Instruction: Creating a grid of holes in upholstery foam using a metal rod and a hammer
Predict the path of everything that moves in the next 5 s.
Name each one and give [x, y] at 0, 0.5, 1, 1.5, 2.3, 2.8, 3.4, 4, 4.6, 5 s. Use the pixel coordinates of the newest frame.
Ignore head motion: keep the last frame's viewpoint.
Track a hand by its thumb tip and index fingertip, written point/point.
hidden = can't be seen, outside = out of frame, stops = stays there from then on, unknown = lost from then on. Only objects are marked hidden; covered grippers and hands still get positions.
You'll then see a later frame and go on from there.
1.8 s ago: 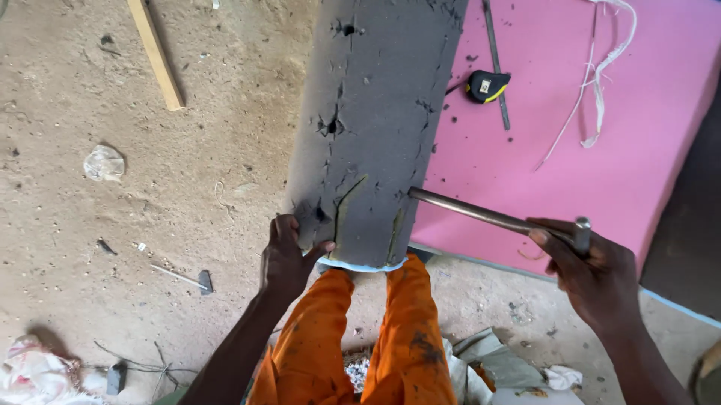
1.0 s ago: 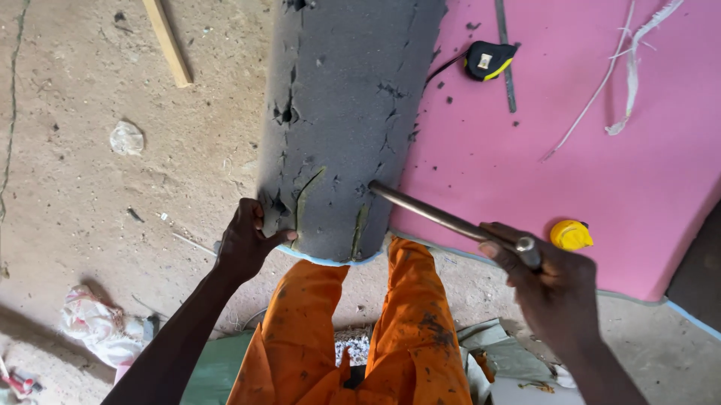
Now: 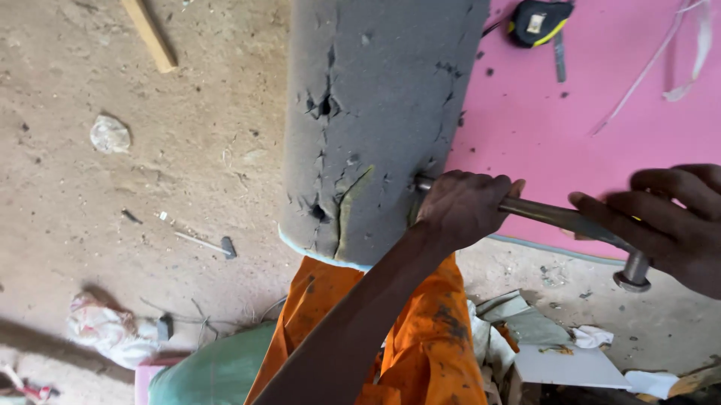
metal hammer with tubular handle: [532, 210] [525, 208] [526, 212] [603, 195] [586, 99] [574, 75] [555, 96] [676, 63] outside outside
left hand: [520, 189]/[496, 195] [449, 202]/[464, 177] [413, 184]/[377, 182] [415, 217]/[400, 195] [575, 74]/[539, 87] [562, 60]/[536, 76] [446, 84]/[444, 54] outside unknown
right hand: [601, 219]/[578, 196] [561, 224]/[544, 229] [548, 222]/[581, 257] [658, 244]/[655, 215] [631, 104]/[615, 125] [677, 79]/[611, 56] [606, 130]/[588, 98] outside/[714, 63] outside outside

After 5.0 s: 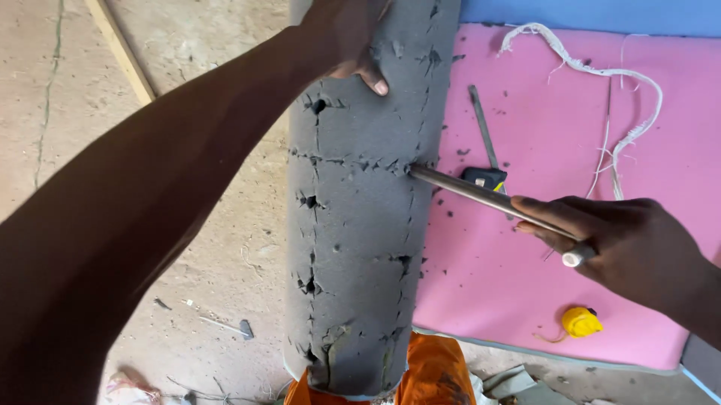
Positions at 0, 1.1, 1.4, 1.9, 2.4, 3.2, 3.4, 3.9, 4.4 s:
metal hammer with tubular handle: [496, 201] [546, 190] [560, 93] [541, 65] [538, 56] [579, 231] [563, 307] [513, 346] [493, 346]
left hand: [392, 104]/[397, 13] [383, 98]/outside [377, 102]/outside [377, 111]/[388, 9] [377, 115]/[391, 10] [358, 93]/outside [364, 91]/outside [400, 252]/[410, 191] [397, 297]/[412, 254]
right hand: [550, 234]/[541, 198] [593, 214]/[577, 185] [603, 110]/[596, 90] [580, 83]/[568, 53] [542, 56]/[533, 58] [602, 254]/[591, 240] [577, 344]/[584, 313] [530, 373]/[522, 353] [507, 364]/[504, 350]

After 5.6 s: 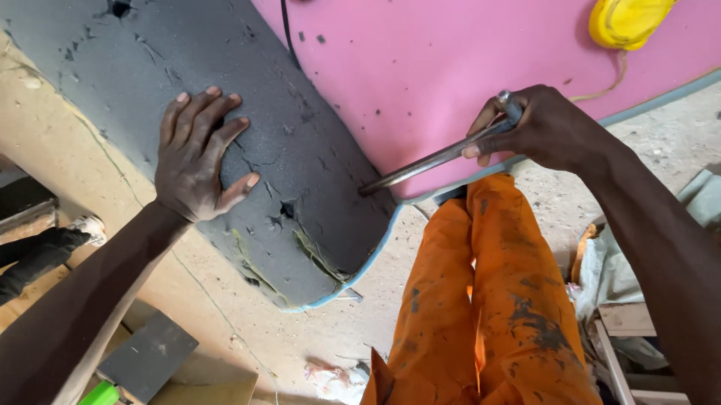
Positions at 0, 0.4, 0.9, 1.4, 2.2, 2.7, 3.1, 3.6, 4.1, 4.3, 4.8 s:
metal hammer with tubular handle: [437, 159] [433, 150] [436, 148] [439, 153] [441, 164] [413, 169] [472, 107] [392, 72] [388, 74] [396, 81] [399, 82]
left hand: [259, 177]/[249, 122] [379, 139]/[384, 153] [360, 147]/[385, 138] [428, 175]/[433, 159] [422, 178]/[420, 174] [377, 190]/[367, 171] [268, 154]/[265, 166] [267, 153]/[268, 169] [386, 107]/[371, 72] [370, 108]/[379, 87] [357, 120]/[378, 91]
right hand: [466, 157]/[472, 149] [457, 143]/[467, 142] [457, 145]/[466, 143] [461, 148]/[462, 129] [490, 154]/[479, 140] [453, 152]/[483, 168] [524, 85]/[553, 130] [431, 45]/[460, 56] [417, 35]/[447, 61] outside [447, 70]/[412, 40]

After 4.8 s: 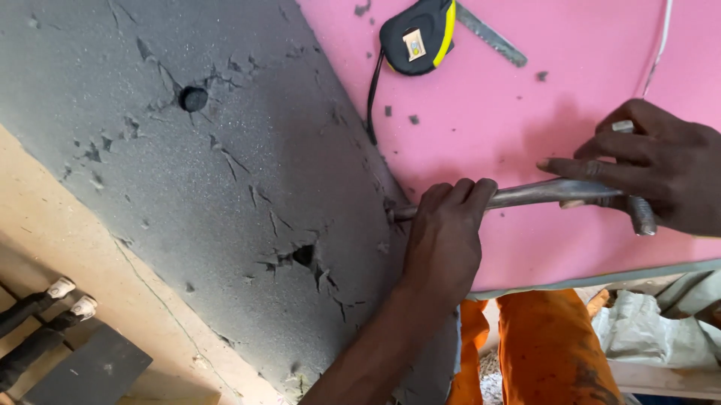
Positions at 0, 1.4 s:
metal hammer with tubular handle: [518, 196] [544, 112]
left hand: [452, 225]/[489, 201] [286, 120]/[279, 87]
right hand: [580, 193]/[546, 155] [598, 97]/[597, 130]

